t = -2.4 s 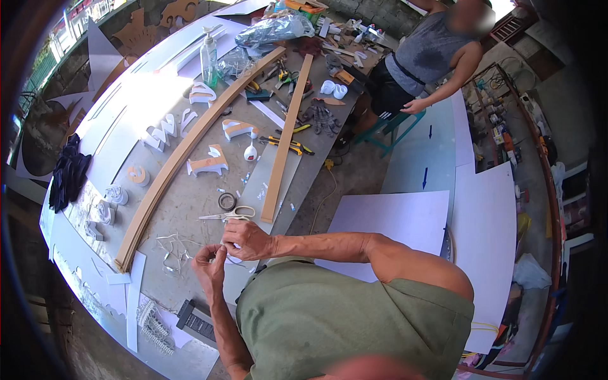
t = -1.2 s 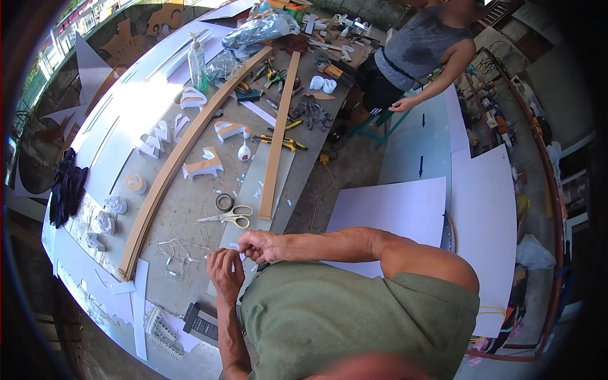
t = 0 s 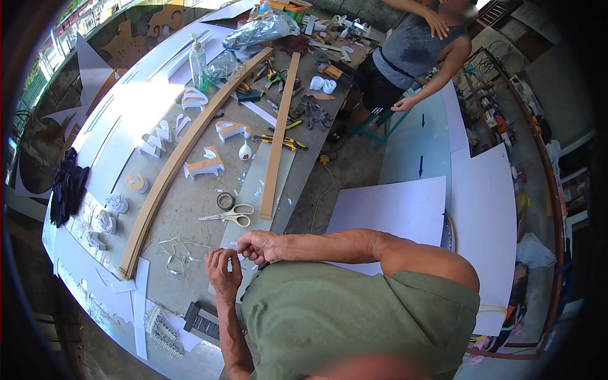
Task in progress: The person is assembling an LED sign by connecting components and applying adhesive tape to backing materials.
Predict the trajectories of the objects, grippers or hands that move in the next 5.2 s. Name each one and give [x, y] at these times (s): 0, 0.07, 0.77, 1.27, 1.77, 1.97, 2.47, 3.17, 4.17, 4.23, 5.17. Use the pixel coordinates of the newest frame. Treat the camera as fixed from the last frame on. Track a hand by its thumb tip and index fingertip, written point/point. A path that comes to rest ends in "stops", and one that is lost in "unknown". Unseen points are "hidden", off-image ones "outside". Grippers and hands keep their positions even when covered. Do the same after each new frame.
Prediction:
left hand: [233, 256]/[233, 254] [232, 255]/[232, 254] [231, 254]/[229, 253] [221, 252]/[220, 252] [183, 242]/[174, 239] [214, 236]/[204, 234] [243, 242]/[235, 240] [204, 249]/[202, 246] [230, 259]/[229, 258] [230, 259]/[230, 258] [235, 256]/[232, 254]
right hand: [236, 248]/[242, 248] [236, 248]/[242, 248] [235, 248]/[241, 249] [229, 227]/[241, 235] unknown

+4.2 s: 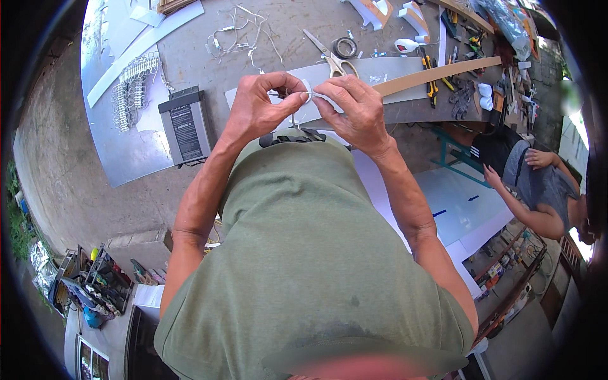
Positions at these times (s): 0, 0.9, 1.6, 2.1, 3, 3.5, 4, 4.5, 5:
left hand: [305, 96]/[302, 94] [311, 99]/[312, 94] [304, 102]/[304, 97] [307, 105]/[308, 100] [308, 106]/[307, 100] [307, 104]/[303, 103] [309, 104]/[306, 100] [304, 106]/[300, 104] [308, 110]/[305, 107]
right hand: [317, 100]/[320, 88] [323, 100]/[324, 101] [317, 107]/[320, 98] [321, 102]/[320, 106] [316, 109]/[322, 105] [319, 109]/[321, 100] [322, 105]/[316, 108] [317, 111]/[317, 101] [316, 112]/[318, 104]

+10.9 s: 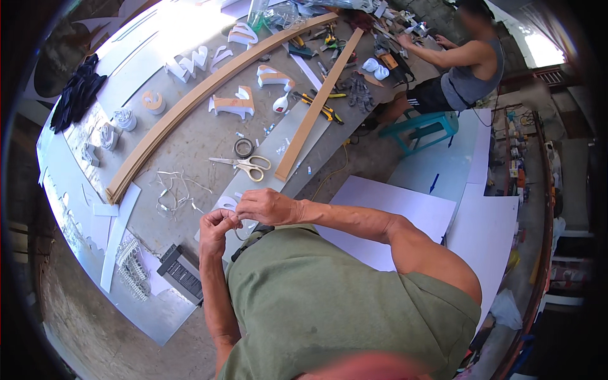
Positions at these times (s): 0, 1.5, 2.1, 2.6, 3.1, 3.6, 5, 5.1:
left hand: [236, 219]/[237, 218] [239, 218]/[241, 217] [240, 217]/[243, 214] [238, 220]/[236, 212] [238, 217]/[238, 213] [237, 218]/[238, 215] [231, 217]/[229, 205] [233, 217]/[228, 205]
right hand: [243, 219]/[240, 214] [246, 215]/[243, 210] [248, 211]/[242, 207] [241, 212]/[235, 208] [243, 212]/[235, 208] [244, 213]/[237, 208] [240, 206]/[233, 196] [240, 208]/[232, 198]

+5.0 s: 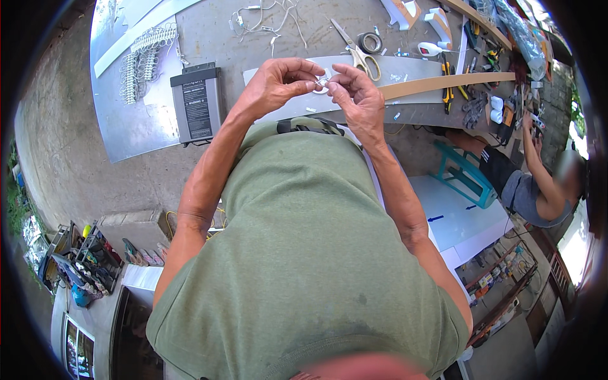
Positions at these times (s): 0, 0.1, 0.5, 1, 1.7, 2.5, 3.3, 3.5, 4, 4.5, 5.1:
short white LED module wire: [321, 85] [320, 85] [320, 88] [317, 90] [318, 87] [321, 84] [303, 70] [298, 71] [316, 72] stops
black electrical tape roll: [371, 43] [371, 43] [371, 43] [371, 43] [371, 43] [371, 43] [371, 43] [371, 43] [370, 42] [366, 41] [332, 63]
left hand: [316, 85]/[321, 73] [314, 87]/[319, 72] [311, 85]/[322, 68] [305, 86]/[319, 69] [312, 91]/[316, 82] [310, 89]/[312, 83] [293, 79]/[294, 76] [288, 79]/[289, 76] [284, 70]/[284, 62] [302, 61]/[309, 49] [330, 79]/[333, 63]
right hand: [333, 85]/[334, 70] [331, 86]/[331, 70] [329, 92]/[327, 76] [327, 88]/[327, 87] [323, 85]/[324, 91] [323, 81]/[321, 86] [303, 70]/[303, 71] [303, 71]/[302, 66] [375, 55]/[371, 46] [363, 52]/[365, 46] [345, 54]/[347, 48]

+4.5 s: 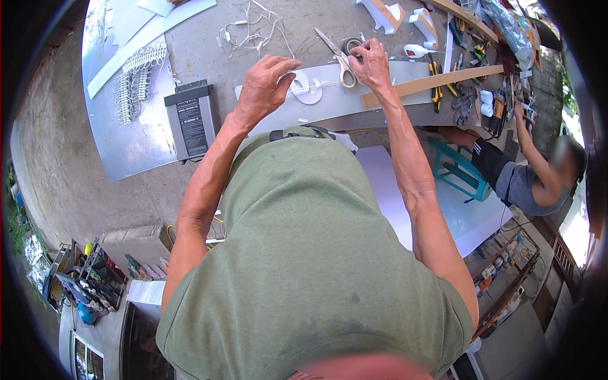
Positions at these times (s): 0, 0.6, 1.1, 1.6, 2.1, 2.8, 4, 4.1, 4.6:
black electrical tape roll: [352, 47] [321, 75] [316, 78] [306, 92] [295, 101] [306, 135] [317, 135] [318, 131] [316, 130]
left hand: [291, 74]/[297, 62] [320, 91]/[322, 75] [311, 98]/[312, 85] [308, 106]/[303, 102] [308, 111]/[292, 111] [315, 141]/[316, 96] [324, 144]/[341, 92] [316, 143]/[334, 90] [309, 136]/[325, 89]
right hand: [350, 59]/[352, 53] [333, 66]/[334, 59] [332, 74]/[331, 69] [329, 84]/[334, 83] [338, 97]/[344, 97] [344, 90]/[347, 92] [337, 65]/[339, 87] [328, 63]/[333, 84] [333, 53]/[338, 65]

